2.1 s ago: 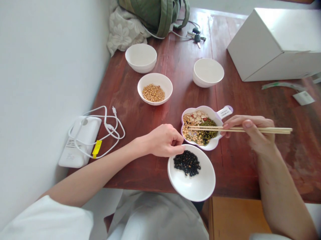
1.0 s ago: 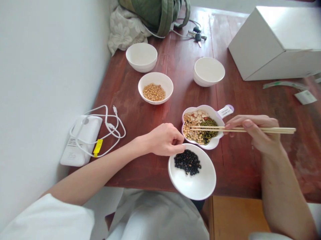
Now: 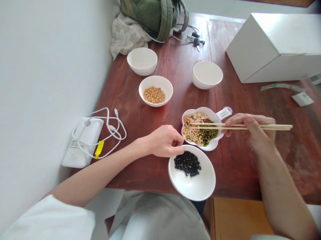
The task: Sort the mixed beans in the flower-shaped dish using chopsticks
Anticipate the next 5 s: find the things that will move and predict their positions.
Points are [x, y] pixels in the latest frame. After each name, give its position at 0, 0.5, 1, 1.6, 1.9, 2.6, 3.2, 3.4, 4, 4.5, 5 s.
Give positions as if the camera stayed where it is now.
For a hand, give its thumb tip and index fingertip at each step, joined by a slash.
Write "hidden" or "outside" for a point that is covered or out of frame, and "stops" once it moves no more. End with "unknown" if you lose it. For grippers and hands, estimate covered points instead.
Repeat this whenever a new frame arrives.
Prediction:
pair of wooden chopsticks: [241, 126] [238, 126] [237, 127] [245, 128] [242, 129] [234, 133] [240, 120] [238, 121] [239, 123] [245, 122] [242, 122]

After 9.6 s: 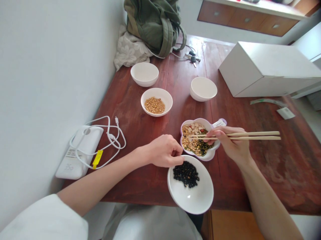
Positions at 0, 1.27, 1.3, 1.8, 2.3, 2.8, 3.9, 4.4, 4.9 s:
right hand: [213, 132]/[206, 135] [217, 131]/[209, 135] [217, 131]/[209, 135] [215, 133]/[210, 139] [215, 133]/[210, 140] stops

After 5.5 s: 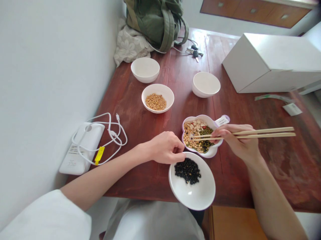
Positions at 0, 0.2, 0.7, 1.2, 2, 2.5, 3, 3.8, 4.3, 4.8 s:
pair of wooden chopsticks: [243, 135] [243, 135] [243, 135] [243, 135] [245, 135] [245, 135] [244, 135] [245, 135] [254, 133] [249, 132]
right hand: [218, 132]/[213, 137] [218, 131]/[214, 138] [218, 132]/[214, 138] [218, 132]/[215, 139] [219, 131]/[215, 139] [219, 132]/[215, 139] [219, 132]/[214, 138] [220, 131]/[215, 138] [235, 130]/[224, 136] [228, 125]/[218, 130]

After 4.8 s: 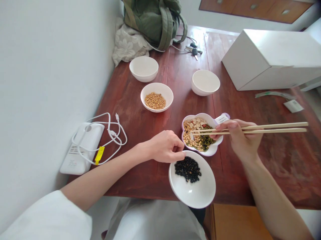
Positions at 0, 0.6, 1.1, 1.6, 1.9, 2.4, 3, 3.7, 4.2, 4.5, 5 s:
pair of wooden chopsticks: [248, 130] [235, 130] [234, 130] [236, 129] [245, 129] [235, 129] [234, 129] [242, 133] [239, 129] stops
right hand: [228, 123]/[217, 128] [215, 124]/[208, 129] [215, 125]/[207, 129] [219, 123]/[210, 127] [226, 123]/[216, 125] [216, 124]/[209, 128] [215, 123]/[208, 128] [231, 132]/[220, 140] [220, 123]/[211, 126] stops

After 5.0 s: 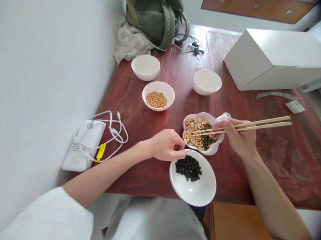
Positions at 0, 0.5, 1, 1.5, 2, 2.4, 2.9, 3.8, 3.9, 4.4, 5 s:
pair of wooden chopsticks: [240, 127] [241, 128] [242, 129] [243, 129] [243, 130] [244, 129] [245, 130] [250, 129] [247, 129] [245, 129] [245, 129]

